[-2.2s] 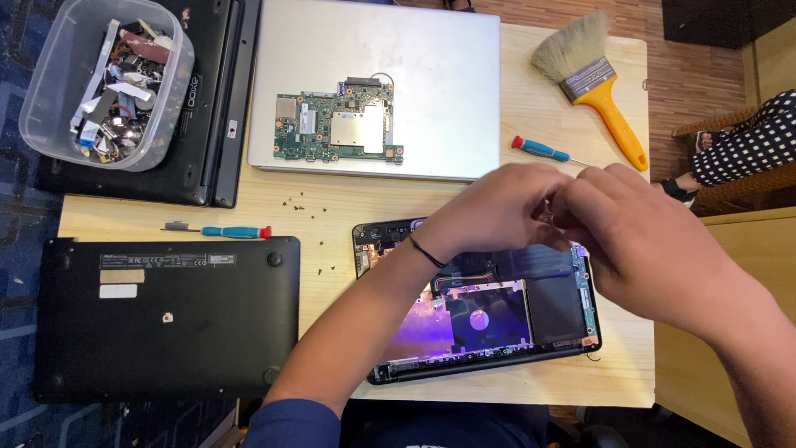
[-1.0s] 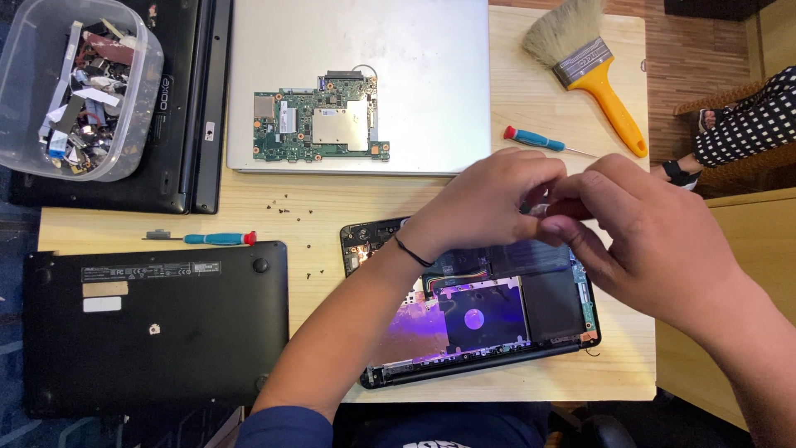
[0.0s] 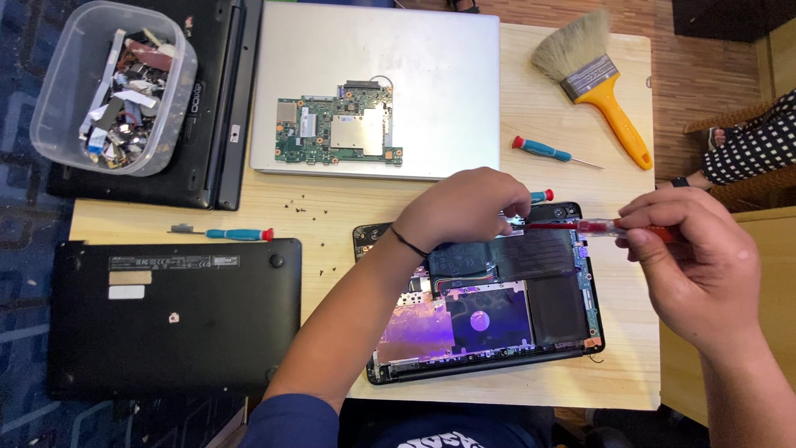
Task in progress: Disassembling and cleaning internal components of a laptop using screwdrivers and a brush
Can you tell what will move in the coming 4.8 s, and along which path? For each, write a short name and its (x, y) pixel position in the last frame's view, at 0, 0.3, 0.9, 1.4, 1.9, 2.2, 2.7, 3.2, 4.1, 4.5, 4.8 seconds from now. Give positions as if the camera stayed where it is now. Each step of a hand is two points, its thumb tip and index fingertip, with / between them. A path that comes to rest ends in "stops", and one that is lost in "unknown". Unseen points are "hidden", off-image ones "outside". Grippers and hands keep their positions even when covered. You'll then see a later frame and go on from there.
red-handled screwdriver with clear neck: (602, 227) (590, 224) (475, 234) (474, 230) (464, 232) (444, 244) (423, 217) hidden hidden (427, 222) hidden
left hand: (504, 234)/(518, 220) (482, 213)/(480, 216) (322, 265)/(331, 262) (300, 265)/(321, 257) (410, 200)/(416, 200) (428, 213)/(450, 205) (447, 237)/(438, 220) (440, 246)/(446, 241) (449, 247)/(443, 227) (460, 257)/(435, 237) (428, 240)/(433, 237)
right hand: (628, 222)/(627, 230) (634, 218)/(631, 221) (501, 225)/(495, 229) (498, 221)/(494, 227) (488, 224)/(483, 230) (468, 250)/(443, 243) (487, 245)/(432, 202) (496, 256)/(418, 218) (448, 246)/(432, 222) (437, 223)/(467, 207) (476, 255)/(423, 222)

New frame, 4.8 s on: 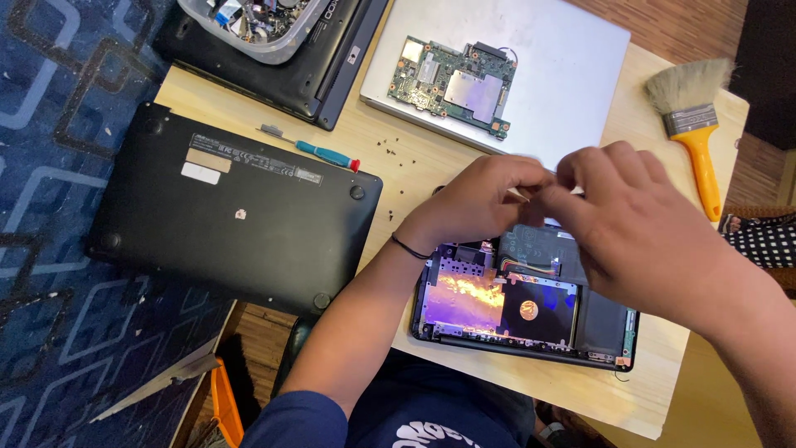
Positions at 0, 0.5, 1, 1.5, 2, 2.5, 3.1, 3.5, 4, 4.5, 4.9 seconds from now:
red-handled screwdriver with clear neck: hidden hidden hidden hidden (545, 204) (557, 209) (563, 201) (586, 208) (621, 211) (702, 277) (686, 306)
left hand: (531, 215)/(544, 212) (552, 211)/(572, 202) (553, 217)/(560, 202) (548, 211)/(563, 194) (561, 222)/(549, 196) (566, 226)/(576, 196) (549, 208)/(558, 200) (538, 208)/(551, 182) (526, 212)/(527, 213) (404, 199)/(420, 196) (381, 213)/(400, 199)
right hand: (587, 240)/(548, 193) (609, 243)/(552, 205) (596, 234)/(552, 209) (593, 234)/(552, 199) (566, 217)/(568, 198) (572, 225)/(572, 196) (563, 202)/(581, 180) (581, 198)/(624, 177) (658, 197)/(710, 195) (751, 282)/(742, 279) (699, 327)/(712, 330)

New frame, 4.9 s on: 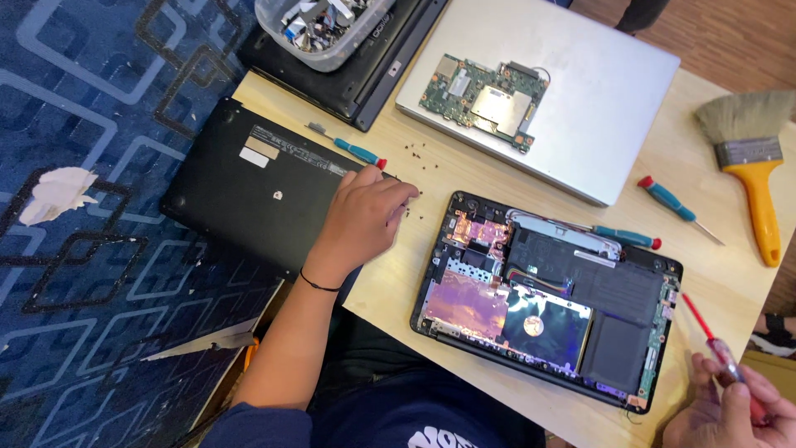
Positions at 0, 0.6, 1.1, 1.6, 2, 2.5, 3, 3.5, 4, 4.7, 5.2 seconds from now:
red-handled screwdriver with clear neck: (723, 356) (683, 321) (678, 316) stops
black L-shaped laptop battery: (595, 285) (595, 285) (595, 285) (594, 285) (591, 282) (591, 279) (598, 280) (607, 285) (602, 294) (639, 222) (627, 67)
left hand: (395, 208)/(414, 197) (507, 307)/(533, 247) (520, 287)/(541, 250) (513, 289)/(540, 247) (514, 284)/(537, 247) (512, 278)/(526, 246) (522, 278)/(534, 245) (521, 280)/(536, 246) (531, 308)/(566, 249) (563, 238)/(573, 201) (571, 118)/(567, 77)
right hand: (736, 383)/(753, 388) (682, 359)/(673, 339) (670, 359)/(666, 333) (660, 356)/(660, 333) (653, 355)/(658, 331) (653, 350)/(661, 327) (645, 349)/(656, 322) (643, 372)/(662, 324) (648, 365)/(642, 338) (658, 350)/(679, 324) (660, 350)/(674, 325)

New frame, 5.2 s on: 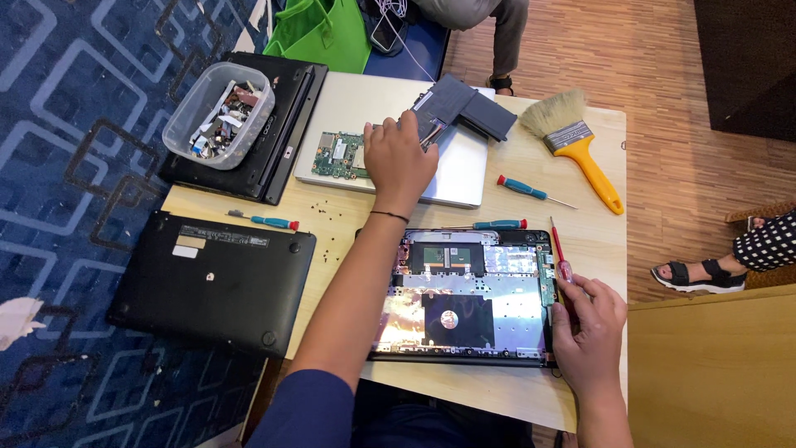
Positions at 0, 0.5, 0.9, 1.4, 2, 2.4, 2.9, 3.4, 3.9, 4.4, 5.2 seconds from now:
red-handled screwdriver with clear neck: (565, 270) (565, 270) (565, 270) (565, 285) (626, 310) (630, 350) (612, 348) (589, 351) (569, 340) (575, 347) (570, 343)
black L-shaped laptop battery: (455, 105) (458, 122) (453, 129) (449, 128) (441, 146) stops
left hand: (429, 149)/(410, 123) (439, 170)/(428, 141) (438, 196)/(444, 167) (466, 192)/(444, 173) (481, 332)/(496, 298) (493, 348)/(499, 353) (472, 346)/(488, 350) (501, 364)/(495, 353) (560, 350)/(562, 352) (591, 366)/(584, 342) (583, 367)/(594, 356)
right hand: (558, 305)/(559, 281) (559, 306)/(559, 288) (563, 308)/(563, 298) (565, 308)/(564, 298) (632, 342)/(651, 322) (675, 354)/(704, 329) (656, 357)/(684, 339) (582, 346)/(620, 366) (622, 383)/(578, 334) (591, 360)/(599, 338) (622, 378)/(579, 327)

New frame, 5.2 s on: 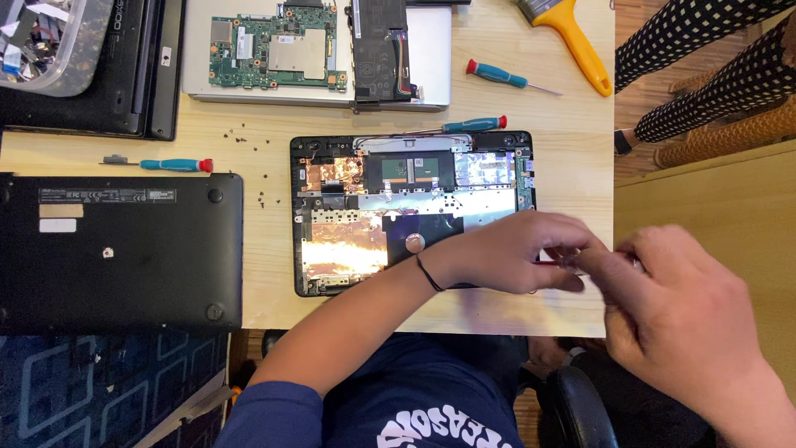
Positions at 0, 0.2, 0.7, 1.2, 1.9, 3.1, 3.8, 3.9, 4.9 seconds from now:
red-handled screwdriver with clear neck: (570, 263) (572, 265) (575, 266) (586, 255) (631, 242) (607, 220) (584, 206) (578, 205) (572, 200)
left hand: (584, 287)/(598, 274) (581, 284)/(579, 266) (576, 288)/(581, 265) (493, 221)/(512, 197) (268, 227)/(262, 223) (503, 209)/(503, 198) (545, 167)/(563, 167) (557, 176)/(586, 177) (567, 219)/(579, 218)
right hand: (627, 293)/(580, 244) (589, 278)/(591, 242) (598, 261)/(592, 245) (606, 265)/(607, 257) (640, 263)/(656, 247) (644, 221)/(647, 223) (600, 210)/(619, 192) (585, 199)/(620, 199) (598, 220)/(580, 196)

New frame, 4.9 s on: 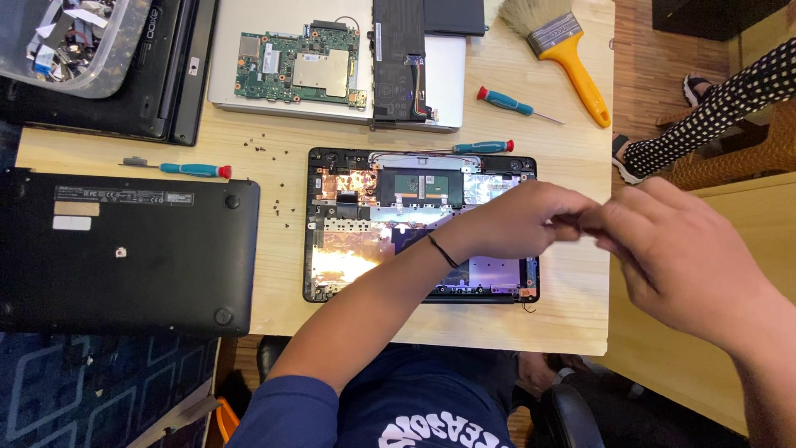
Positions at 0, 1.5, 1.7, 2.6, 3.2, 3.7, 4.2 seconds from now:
red-handled screwdriver with clear neck: (576, 220) (604, 222) (610, 219) (590, 174) (570, 167) (576, 163) (564, 167)
left hand: (571, 237)/(582, 237) (592, 225)/(598, 202) (529, 180)/(570, 175) (298, 249)/(293, 247) (274, 255)/(285, 246) (283, 224)/(291, 215) (466, 212)/(471, 212)
right hand: (602, 240)/(584, 216) (625, 228)/(625, 205) (660, 218)/(664, 194) (633, 171)/(641, 158) (624, 166)/(583, 159) (599, 145)/(609, 150) (563, 157)/(603, 157)

